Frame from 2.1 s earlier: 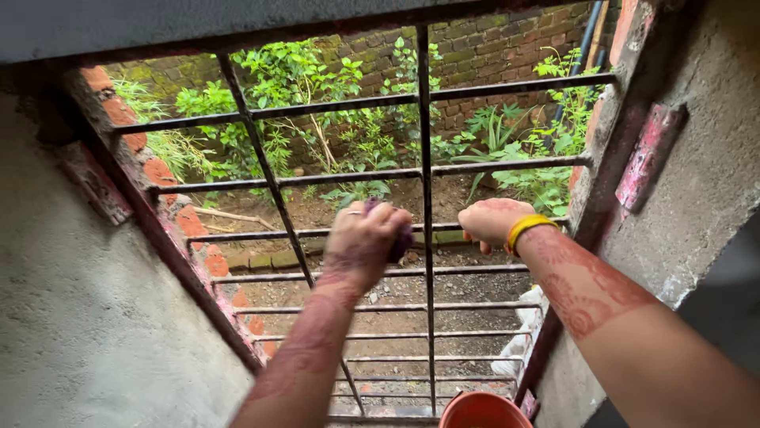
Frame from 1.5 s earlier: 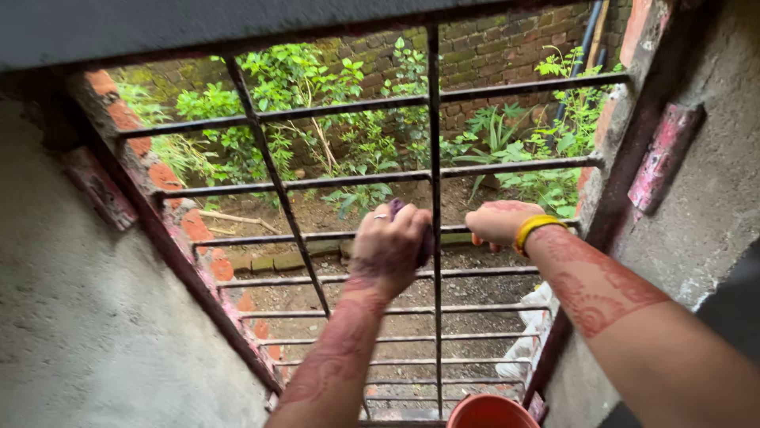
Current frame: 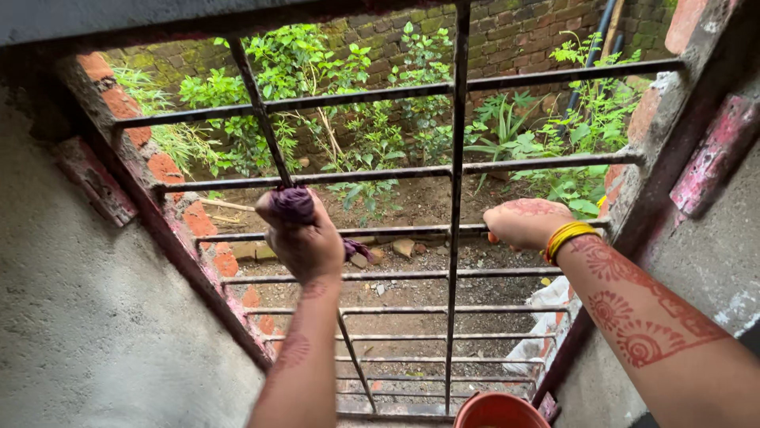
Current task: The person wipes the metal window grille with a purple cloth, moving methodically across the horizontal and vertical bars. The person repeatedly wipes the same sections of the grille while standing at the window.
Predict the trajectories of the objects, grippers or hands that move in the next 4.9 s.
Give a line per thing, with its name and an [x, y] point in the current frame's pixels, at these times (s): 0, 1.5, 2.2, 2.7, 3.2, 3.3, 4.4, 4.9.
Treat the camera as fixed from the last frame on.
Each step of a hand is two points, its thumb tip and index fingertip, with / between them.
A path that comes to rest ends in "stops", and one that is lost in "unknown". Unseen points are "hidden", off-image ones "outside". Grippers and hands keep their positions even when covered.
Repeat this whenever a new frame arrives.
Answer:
purple cloth: [297, 214] [267, 253] [277, 257] [284, 241] [294, 266] [307, 278] [257, 250] [261, 262]
left hand: [309, 190]/[285, 185] [279, 254]/[293, 219] [288, 253]/[285, 224] [277, 248]/[279, 225] [300, 246]/[297, 230] [297, 253]/[303, 225] [238, 239]/[240, 230] [242, 247]/[246, 227]
right hand: [494, 223]/[498, 242] [495, 223]/[505, 227] [498, 221]/[506, 225] [496, 220]/[504, 233] [497, 226]/[506, 231] [498, 218]/[509, 230] [489, 221]/[493, 242] [489, 221]/[496, 240]

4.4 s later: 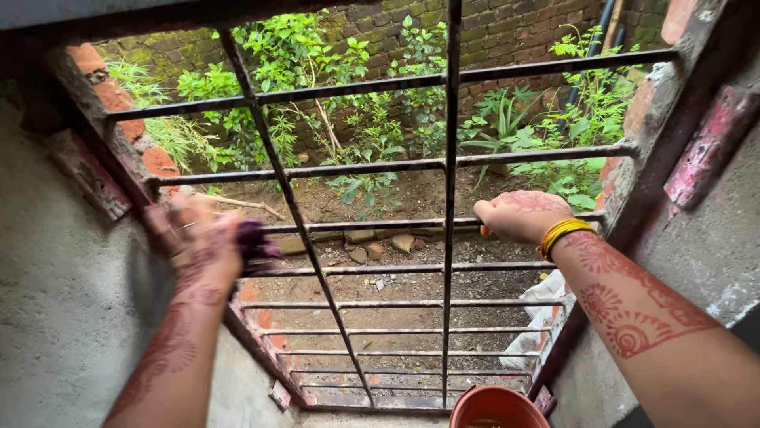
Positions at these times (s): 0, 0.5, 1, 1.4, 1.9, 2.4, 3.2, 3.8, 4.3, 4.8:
purple cloth: [253, 244] [257, 256] [305, 207] [314, 214] [313, 206] [295, 223] [454, 189] [438, 188] [432, 188] [448, 205]
left hand: [234, 233]/[236, 224] [237, 241]/[241, 221] [307, 197]/[251, 178] [317, 196]/[308, 197] [306, 200]/[296, 201] [292, 236]/[279, 197] [469, 208]/[455, 199] [453, 204]/[459, 187] [397, 221]/[378, 215] [400, 230]/[382, 224]
right hand: [485, 213]/[490, 234] [485, 213]/[492, 232] [483, 211]/[492, 230] [484, 207]/[491, 228] [485, 197]/[493, 216] [488, 201]/[496, 220] [488, 223]/[500, 227] [400, 216]/[469, 179] [408, 188]/[423, 190] [421, 206]/[426, 197]

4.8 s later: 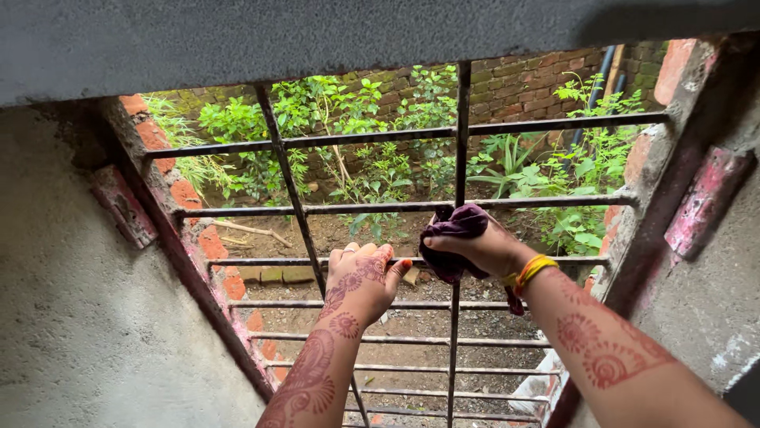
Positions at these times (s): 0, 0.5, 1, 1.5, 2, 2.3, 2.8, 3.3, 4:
purple cloth: [454, 240] [444, 236] [451, 234] [448, 240] [511, 250] [512, 259] [526, 256] [531, 255] [538, 255]
left hand: [407, 261]/[390, 254] [405, 258]/[385, 248] [405, 258]/[385, 248] [402, 259]/[384, 250] [418, 255]/[388, 256] [479, 254]/[442, 249] [467, 259]/[432, 251] [468, 257]/[431, 260] [464, 258]/[427, 262]
right hand: [428, 240]/[433, 231] [426, 235]/[454, 219] [423, 252]/[427, 235] [439, 257]/[442, 230] [514, 268]/[514, 233] [484, 267]/[487, 240] [516, 265]/[529, 237] [530, 254]/[524, 235] [543, 258]/[537, 238]

